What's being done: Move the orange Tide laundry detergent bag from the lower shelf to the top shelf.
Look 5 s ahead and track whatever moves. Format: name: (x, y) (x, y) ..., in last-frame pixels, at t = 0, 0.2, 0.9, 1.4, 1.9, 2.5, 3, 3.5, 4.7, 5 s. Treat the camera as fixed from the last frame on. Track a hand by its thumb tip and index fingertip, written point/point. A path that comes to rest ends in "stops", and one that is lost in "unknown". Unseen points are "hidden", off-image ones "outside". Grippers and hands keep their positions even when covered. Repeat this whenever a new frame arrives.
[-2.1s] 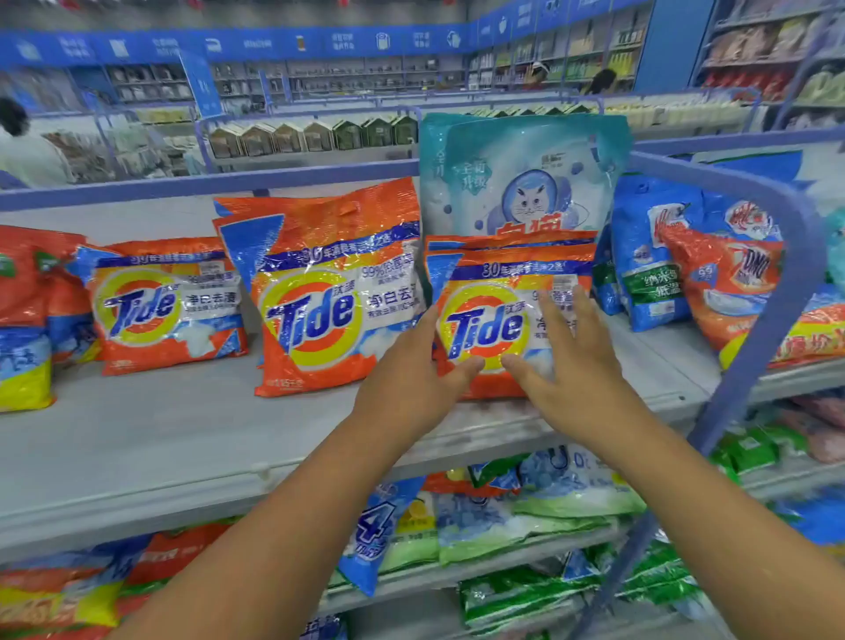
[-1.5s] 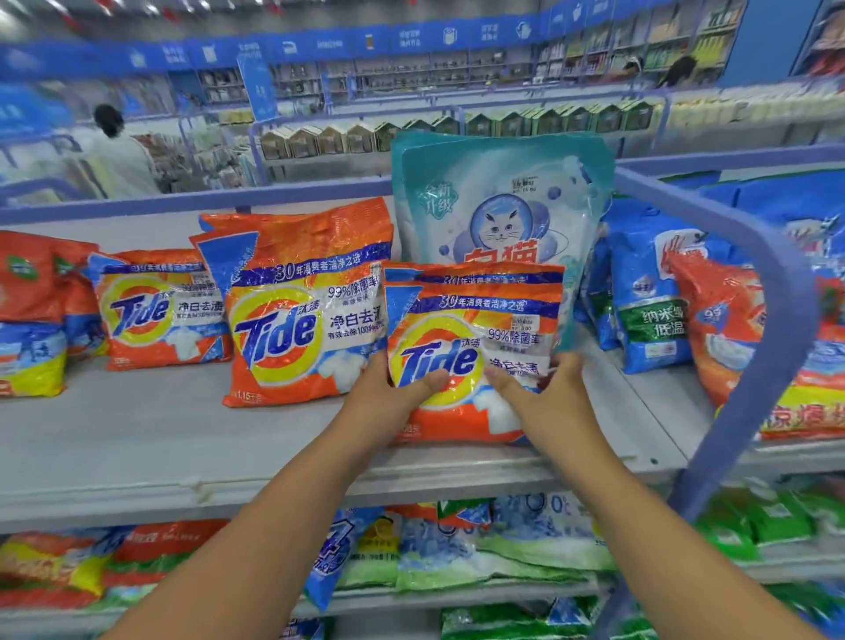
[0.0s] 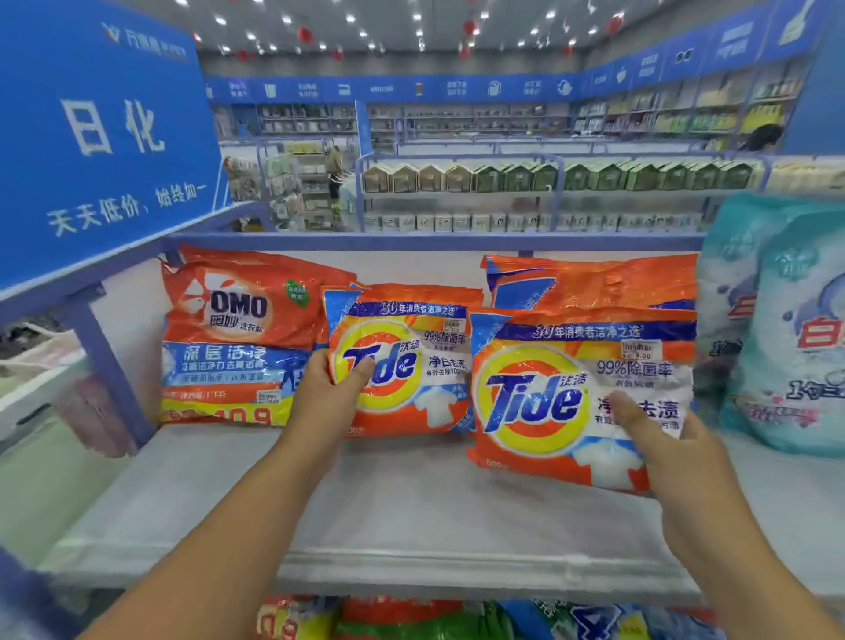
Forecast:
small orange Tide detergent bag: (578, 400) (517, 410) (400, 401) (399, 400) stops
small orange Tide detergent bag: (400, 363) (392, 371) (404, 314) stops
blue Diao detergent bag: (581, 620) (581, 620) (581, 620) (581, 620) (581, 620) (581, 620) (581, 620) (581, 620) outside outside
blue Diao detergent bag: hidden hidden hidden hidden hidden hidden hidden hidden (509, 531) (516, 556)
left hand: (370, 355)/(358, 356) (374, 364)/(353, 362) (350, 356)/(348, 352) (381, 416)/(338, 378) (372, 429)/(320, 378) outside/(413, 576) outside/(466, 634) outside/(483, 598) (501, 528)/(468, 521) (495, 562)/(469, 551)
right hand: (612, 393)/(619, 390) (571, 384)/(576, 386) (452, 360)/(455, 373) (430, 406)/(455, 382) (436, 454)/(460, 403) outside/(544, 590) outside outside outside outside

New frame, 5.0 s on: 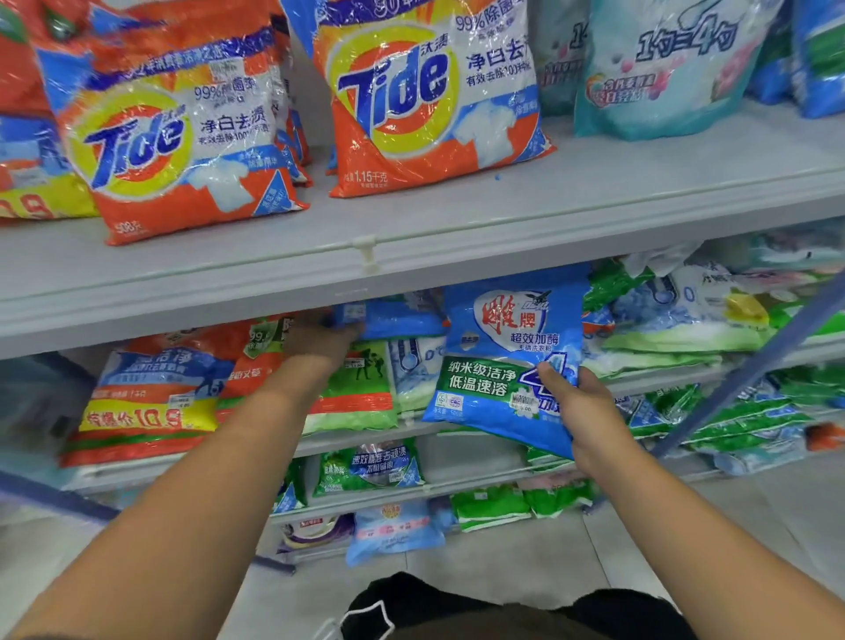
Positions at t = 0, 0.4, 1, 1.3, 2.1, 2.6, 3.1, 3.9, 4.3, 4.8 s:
blue Diao detergent bag: (508, 359) (516, 359) (528, 356) (522, 383) outside outside outside outside outside outside
blue Diao detergent bag: (389, 317) (376, 347) (386, 378) (366, 391) (832, 406) outside outside outside outside outside
left hand: (365, 322)/(345, 323) (365, 340)/(335, 356) (387, 385)/(340, 383) (366, 396)/(351, 386) (767, 451)/(741, 429) outside outside outside outside outside
right hand: (540, 360)/(545, 370) (544, 353)/(559, 352) (551, 329)/(557, 321) (559, 370)/(557, 366) outside outside outside outside outside outside

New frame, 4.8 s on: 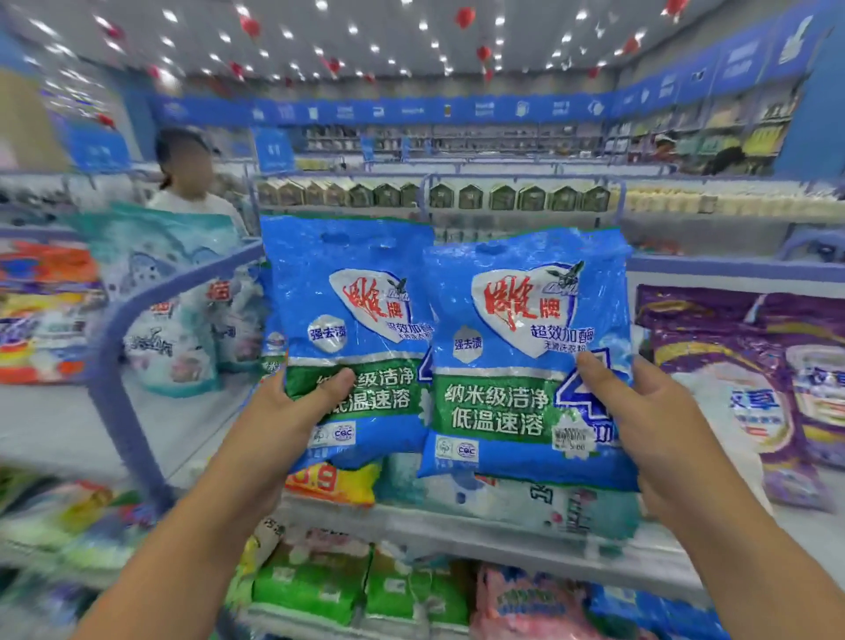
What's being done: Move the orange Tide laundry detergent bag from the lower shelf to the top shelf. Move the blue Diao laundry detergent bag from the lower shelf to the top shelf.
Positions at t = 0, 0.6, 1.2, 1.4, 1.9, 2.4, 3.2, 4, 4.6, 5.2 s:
blue Diao detergent bag: (528, 359) (493, 309) (447, 315) (447, 315) (447, 315) (447, 315) (447, 315) hidden hidden hidden
blue Diao detergent bag: (350, 340) (398, 288) (376, 291) (376, 291) (376, 291) (376, 291) (376, 291) hidden hidden hidden
orange and blue Omo detergent bag: (330, 480) (330, 480) (331, 416) (325, 416) (311, 402) (264, 397) (34, 591) outside outside outside
left hand: (370, 385)/(356, 363) (408, 316)/(378, 313) (305, 381)/(280, 356) (301, 381)/(277, 382) (281, 353)/(293, 356) (215, 386)/(219, 371) outside outside outside outside
right hand: (579, 352)/(572, 361) (531, 308)/(547, 326) (362, 415)/(378, 442) (354, 407)/(379, 445) (340, 384)/(346, 384) (274, 421)/(273, 388) (89, 604)/(112, 561) outside outside outside

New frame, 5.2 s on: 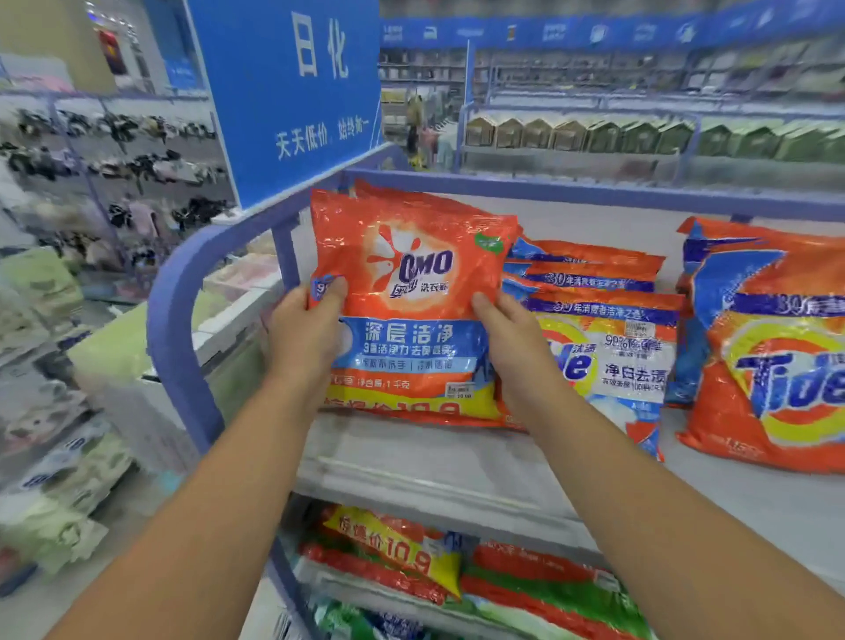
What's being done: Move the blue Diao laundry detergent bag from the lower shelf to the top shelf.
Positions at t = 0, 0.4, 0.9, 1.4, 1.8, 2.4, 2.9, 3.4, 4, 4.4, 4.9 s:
orange and blue Omo detergent bag: (393, 544) (393, 544) (393, 544) (393, 544) (393, 544) (393, 544) (395, 529) (399, 544) (394, 616) (387, 617) outside
left hand: (351, 272)/(349, 285) (335, 257)/(345, 257) (449, 399)/(406, 305) (450, 417)/(417, 348) (482, 574)/(441, 487) (401, 590)/(369, 531) (385, 519)/(353, 489) (390, 559)/(351, 551) (363, 631)/(361, 639) (364, 600)/(358, 606) outside
right hand: (471, 295)/(458, 298) (478, 263)/(467, 268) (539, 426)/(582, 347) (558, 451)/(573, 383) outside/(584, 559) outside/(482, 560) (411, 556)/(455, 525) (439, 580)/(447, 567) outside/(446, 629) (414, 587)/(422, 605) outside

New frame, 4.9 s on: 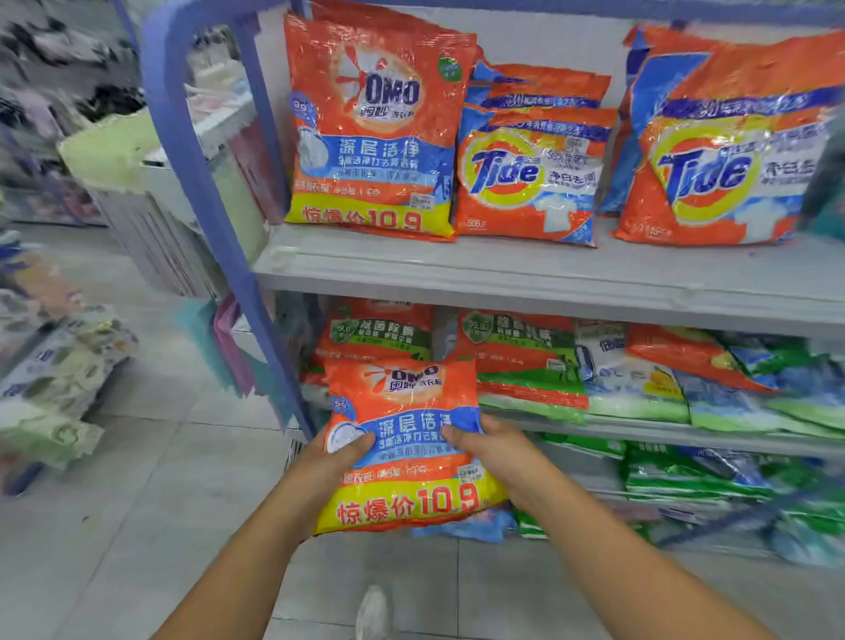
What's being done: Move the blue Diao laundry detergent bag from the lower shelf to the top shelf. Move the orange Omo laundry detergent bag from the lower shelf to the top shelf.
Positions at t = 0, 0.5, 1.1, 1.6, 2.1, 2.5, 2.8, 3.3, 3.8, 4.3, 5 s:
orange and blue Omo detergent bag: (407, 445) (441, 480) (414, 223) (392, 167) (388, 164) (378, 162) stops
orange and green Omo detergent bag: (518, 359) (518, 359) (518, 359) (518, 359) (518, 359) (518, 359) (518, 359) (511, 365) (525, 378) (537, 403) (469, 386)
left hand: (377, 433)/(367, 428) (410, 485)/(389, 467) (372, 226)/(323, 165) (367, 169)/(293, 98) (358, 187)/(299, 133) (436, 333)/(417, 279) (482, 385)/(461, 333) (479, 369)/(456, 363) (476, 408)/(474, 403) (518, 408)/(494, 405) (451, 346)/(418, 357)
right hand: (439, 432)/(441, 424) (509, 476)/(499, 461) (490, 229)/(483, 217) (393, 161)/(467, 147) (430, 205)/(448, 188) (496, 356)/(512, 297) (527, 399)/(550, 353) (546, 375)/(578, 375) (579, 393)/(582, 390) (580, 415)/(571, 405) (492, 371)/(499, 364)

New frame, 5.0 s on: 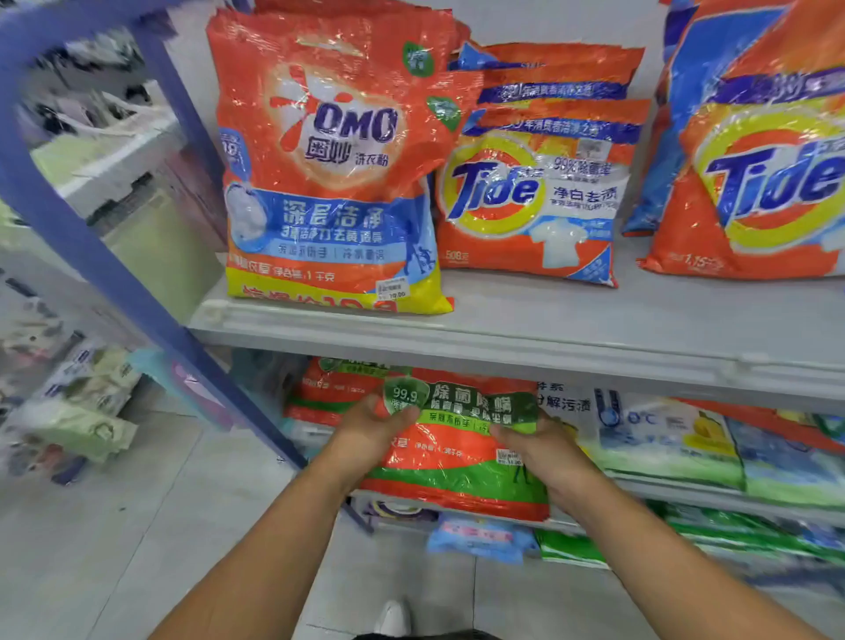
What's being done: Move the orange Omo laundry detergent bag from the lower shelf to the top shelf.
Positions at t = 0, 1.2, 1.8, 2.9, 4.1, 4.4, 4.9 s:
orange and green Omo detergent bag: (456, 446) (359, 409) stops
large orange lemon Tide detergent bag: (766, 422) (766, 422) (766, 422) (758, 406) (753, 482) (762, 485) (742, 499)
green detergent bag: outside outside outside outside outside (827, 434) (805, 440)
left hand: (431, 402)/(403, 401) (368, 395)/(351, 378) (590, 458)/(573, 415) (685, 506)/(639, 460) (733, 444)/(649, 444) (713, 448)/(671, 453) (681, 467)/(655, 468)
right hand: (486, 427)/(496, 417) (506, 411)/(508, 404) (707, 478)/(714, 440) (791, 426)/(789, 422) outside outside (782, 482)/(764, 494)

